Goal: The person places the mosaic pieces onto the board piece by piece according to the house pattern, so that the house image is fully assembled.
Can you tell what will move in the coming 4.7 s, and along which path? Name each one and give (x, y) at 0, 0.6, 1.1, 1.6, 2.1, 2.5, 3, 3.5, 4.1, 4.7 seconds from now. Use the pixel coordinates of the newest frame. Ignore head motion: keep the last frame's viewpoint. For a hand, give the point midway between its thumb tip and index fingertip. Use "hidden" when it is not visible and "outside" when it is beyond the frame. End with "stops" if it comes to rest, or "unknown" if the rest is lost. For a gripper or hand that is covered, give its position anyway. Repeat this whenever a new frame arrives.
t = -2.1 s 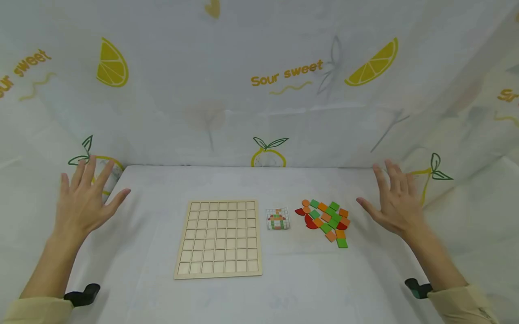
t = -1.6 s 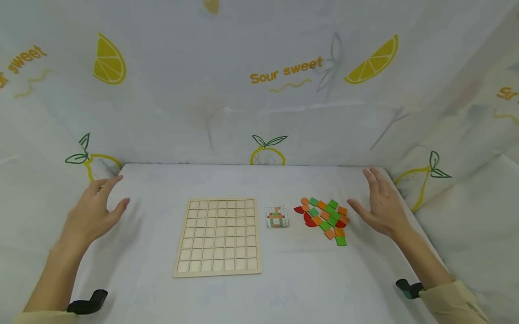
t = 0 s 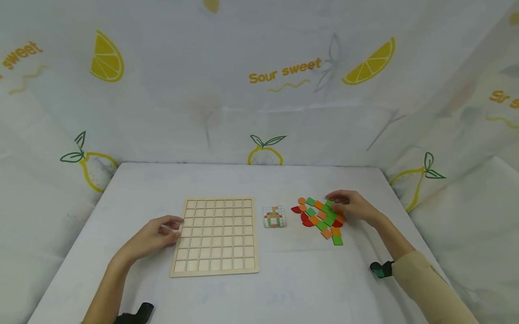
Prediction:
green square tile: (330, 203) (330, 205) (330, 205) (330, 204) (330, 204) (330, 204) (329, 201) (307, 194) (276, 197) (237, 211)
right hand: (335, 203) (336, 205) (337, 205) (336, 206) (336, 206) (337, 206) (335, 203) (313, 197) (282, 200) (243, 212)

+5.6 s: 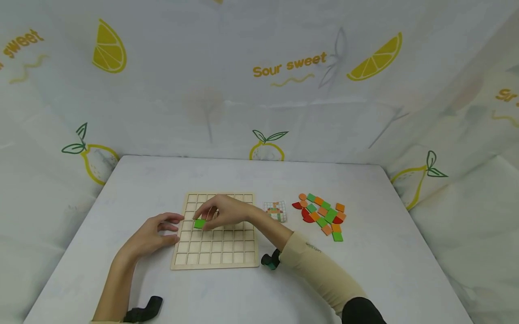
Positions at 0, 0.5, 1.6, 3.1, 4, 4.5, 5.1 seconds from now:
green square tile: (200, 224) (196, 235) stops
right hand: (204, 227) (202, 238) (202, 240) (281, 196) (317, 192) (317, 198) (316, 200)

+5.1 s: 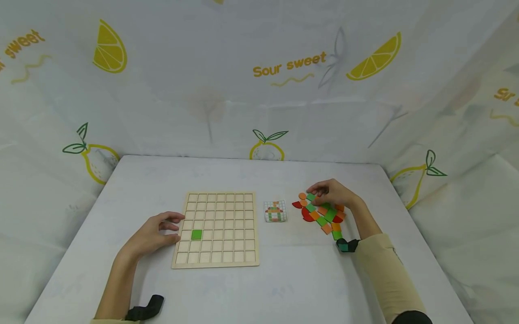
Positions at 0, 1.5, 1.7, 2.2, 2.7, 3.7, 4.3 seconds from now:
light green square tile: (311, 197) (291, 189) (283, 191) (257, 198) (226, 212) (195, 242) (194, 245)
right hand: (316, 199) (298, 192) (288, 194) (262, 202) (231, 216) (200, 247) (198, 247)

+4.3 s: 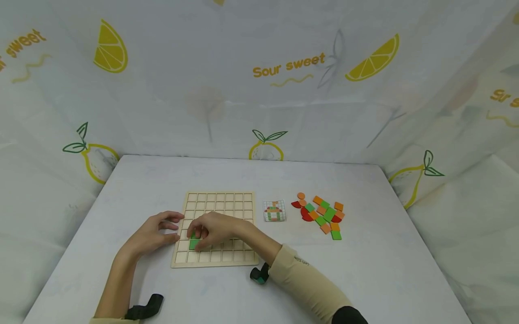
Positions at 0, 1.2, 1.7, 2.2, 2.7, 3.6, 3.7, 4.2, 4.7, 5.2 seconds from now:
right hand: (197, 247) (208, 236) (226, 223) (252, 211) (282, 202) (315, 202) (315, 204) (318, 208) stops

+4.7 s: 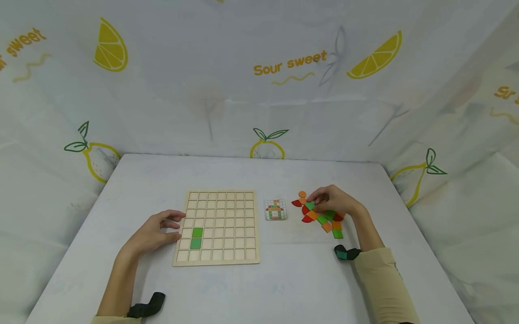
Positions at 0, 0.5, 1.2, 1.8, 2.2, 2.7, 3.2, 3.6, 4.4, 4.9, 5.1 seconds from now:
light green square tile: (310, 205) (310, 206) (310, 205) (310, 204) (304, 200) (284, 197) (261, 198) (240, 205) (199, 232) (192, 244) (193, 250)
right hand: (318, 208) (318, 208) (318, 208) (317, 206) (312, 202) (292, 201) (268, 202) (247, 208) (206, 235) (198, 249) (199, 253)

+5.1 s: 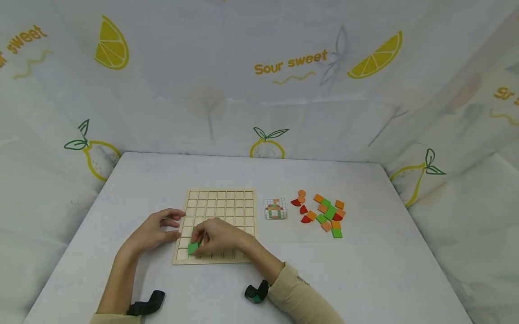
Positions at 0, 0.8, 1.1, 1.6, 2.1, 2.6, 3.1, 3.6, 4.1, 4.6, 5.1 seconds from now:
right hand: (199, 252) (203, 256) (209, 251) (227, 231) (262, 209) (289, 196) (310, 191) (323, 194) (325, 198) stops

